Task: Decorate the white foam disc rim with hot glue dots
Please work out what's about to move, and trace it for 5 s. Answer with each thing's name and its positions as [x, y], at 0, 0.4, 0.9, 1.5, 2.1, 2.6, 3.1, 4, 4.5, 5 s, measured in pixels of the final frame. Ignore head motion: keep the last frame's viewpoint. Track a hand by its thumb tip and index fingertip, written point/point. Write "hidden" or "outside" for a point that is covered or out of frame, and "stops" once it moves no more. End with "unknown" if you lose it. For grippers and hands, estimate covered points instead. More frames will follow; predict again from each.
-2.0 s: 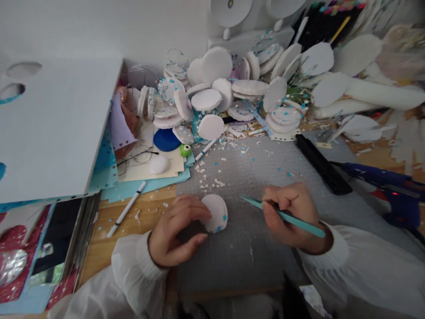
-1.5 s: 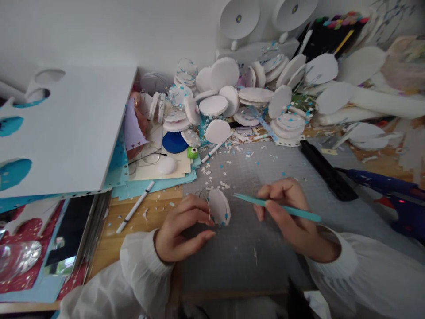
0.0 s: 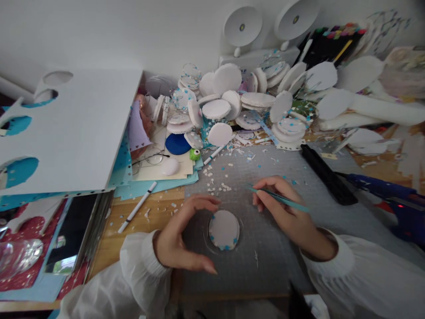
teal tweezers: [280, 199] [279, 198] [278, 198] [277, 197] [261, 193] [264, 194] [261, 205] [258, 210] [257, 214] [262, 208]
tiny white decorative bead: hidden hidden hidden hidden hidden hidden [212, 195] [213, 195] [221, 203] [221, 205]
left hand: [215, 265]/[215, 210] [190, 212]/[196, 196] [183, 195]/[184, 203] [182, 193]/[181, 203] [182, 188]/[180, 206] [196, 200]/[194, 206] [213, 201]/[212, 202] [215, 198]/[208, 201] [219, 206]/[220, 202] [217, 208]/[222, 207]
right hand: [259, 191]/[256, 191] [257, 191]/[256, 190] [259, 191]/[256, 190] [258, 190]/[260, 185] [248, 191]/[254, 193] [249, 191]/[257, 195] [248, 204]/[256, 207] [250, 211]/[258, 217] [250, 215]/[258, 222] [253, 211]/[265, 212]

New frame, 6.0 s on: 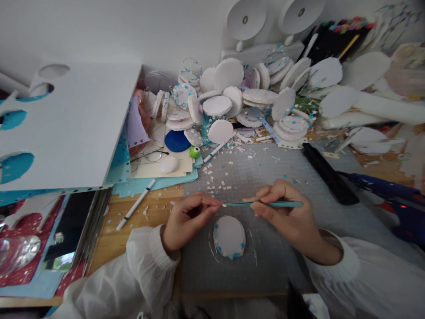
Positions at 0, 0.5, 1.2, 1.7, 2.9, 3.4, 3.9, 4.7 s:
white foam disc with blue rim decorations: [229, 237] [229, 237] [229, 237] [230, 237] [225, 226] [217, 223] [218, 224] [218, 205]
teal tweezers: [264, 205] [277, 185] [276, 185] [277, 185] [288, 187] [287, 188] [284, 187] [276, 188]
tiny white decorative bead: [224, 206] [243, 185] [243, 186] [242, 186] [248, 186] [246, 185] [245, 185] [239, 189]
left hand: [218, 207]/[221, 208] [217, 209]/[209, 210] [216, 208]/[205, 218] [230, 254]/[226, 208] [228, 264]/[235, 213] [219, 252]/[215, 202] [218, 251]/[222, 213] [198, 214]/[211, 185]
right hand: [254, 206]/[266, 206] [273, 184]/[282, 185] [274, 185]/[282, 186] [273, 184]/[281, 185] [282, 185]/[289, 185] [280, 187]/[288, 185] [279, 186]/[286, 184] [269, 186]/[276, 186]

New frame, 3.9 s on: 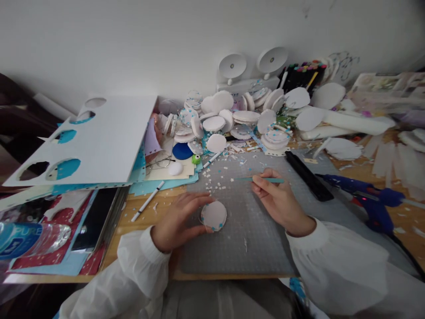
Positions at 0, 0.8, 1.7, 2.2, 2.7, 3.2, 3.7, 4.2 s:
white foam disc with blue rim decorations: [214, 215] [215, 201] stops
teal tweezers: [260, 180] [256, 182] [214, 253] [202, 255] [200, 243] [206, 236] stops
blue hot glue gun: [369, 193] [369, 193] [369, 193] [333, 191] [294, 190] [254, 188] [251, 190] [252, 191]
tiny white decorative bead: [232, 180] [228, 184] [202, 213] [200, 217] [203, 212] [210, 208] stops
left hand: [212, 232]/[215, 202] [197, 204]/[206, 180] [213, 228]/[219, 248] [206, 230]/[207, 253] [207, 217]/[207, 240] [214, 217]/[212, 241] stops

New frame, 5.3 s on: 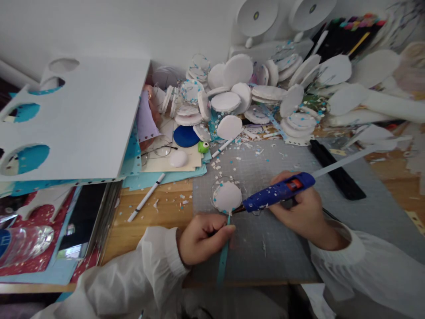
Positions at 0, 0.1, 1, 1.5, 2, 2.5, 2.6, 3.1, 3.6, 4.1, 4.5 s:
teal tweezers: [225, 248] [225, 248] [225, 247] [226, 257] [228, 262] [245, 288] [261, 305] [267, 257] [293, 219] [281, 208] [280, 205]
blue hot glue gun: [282, 192] [282, 192] [288, 188] [360, 167] [382, 171] [408, 176] stops
tiny white decorative bead: [230, 213] [230, 213] [231, 214] hidden hidden hidden hidden hidden [251, 210] [243, 204] [241, 201]
left hand: [238, 228]/[230, 252] [238, 228]/[230, 253] [238, 228]/[229, 252] [239, 230]/[231, 247] [241, 233]/[231, 245] [262, 260]/[250, 274] [274, 263]/[266, 279] [269, 244]/[261, 277] [239, 244]/[240, 236] [236, 231]/[240, 219] [234, 228]/[237, 215]
right hand: [266, 195]/[272, 185] [266, 195]/[272, 185] [269, 194]/[278, 184] [336, 183]/[357, 178] unknown

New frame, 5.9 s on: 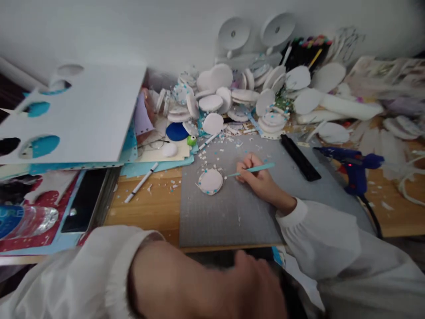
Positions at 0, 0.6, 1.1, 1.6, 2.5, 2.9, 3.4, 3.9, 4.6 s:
teal tweezers: [250, 170] [245, 183] [245, 185] [245, 188] [244, 194] [243, 194] [241, 194] [240, 187] [242, 189]
tiny white decorative bead: [225, 177] [219, 185] [218, 183] [218, 184] hidden hidden hidden hidden hidden
left hand: [237, 297]/[254, 301] [226, 233]/[229, 208] [222, 227]/[226, 203] [223, 222]/[225, 202] [221, 222]/[223, 203] stops
right hand: [238, 168]/[249, 170] [233, 180]/[243, 183] [232, 183]/[241, 184] [233, 186]/[240, 186] [231, 193]/[238, 193] [231, 193]/[238, 192] [231, 192]/[235, 193] [230, 185]/[234, 184] [230, 187]/[234, 185]

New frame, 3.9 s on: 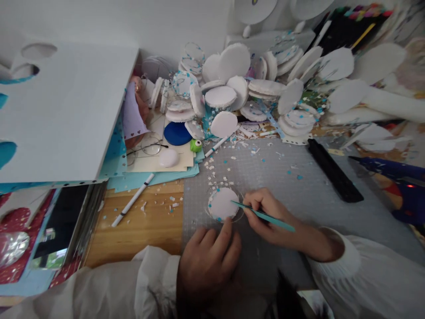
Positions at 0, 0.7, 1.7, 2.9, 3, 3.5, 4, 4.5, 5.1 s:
white foam disc with blue rim decorations: [224, 205] [225, 204] [225, 204] [224, 205] [224, 204] [225, 204] [225, 207] [216, 203] [221, 215]
teal tweezers: [263, 215] [265, 218] [265, 218] [264, 216] [264, 213] [278, 196] [279, 196] [280, 192] [279, 189]
left hand: [235, 259]/[237, 233] [237, 262]/[239, 234] [237, 258]/[240, 238] [236, 264]/[238, 245] [230, 266]/[233, 244] [222, 267]/[225, 246] [222, 230]/[227, 214] [207, 225]/[206, 229] [215, 231]/[224, 223]
right hand: [247, 210]/[255, 212] [247, 212]/[254, 213] [247, 212]/[255, 213] [247, 211]/[255, 213] [247, 209]/[257, 211] [261, 196]/[272, 196] [267, 196]/[275, 192] [271, 191]/[278, 188] [269, 189]/[275, 186]

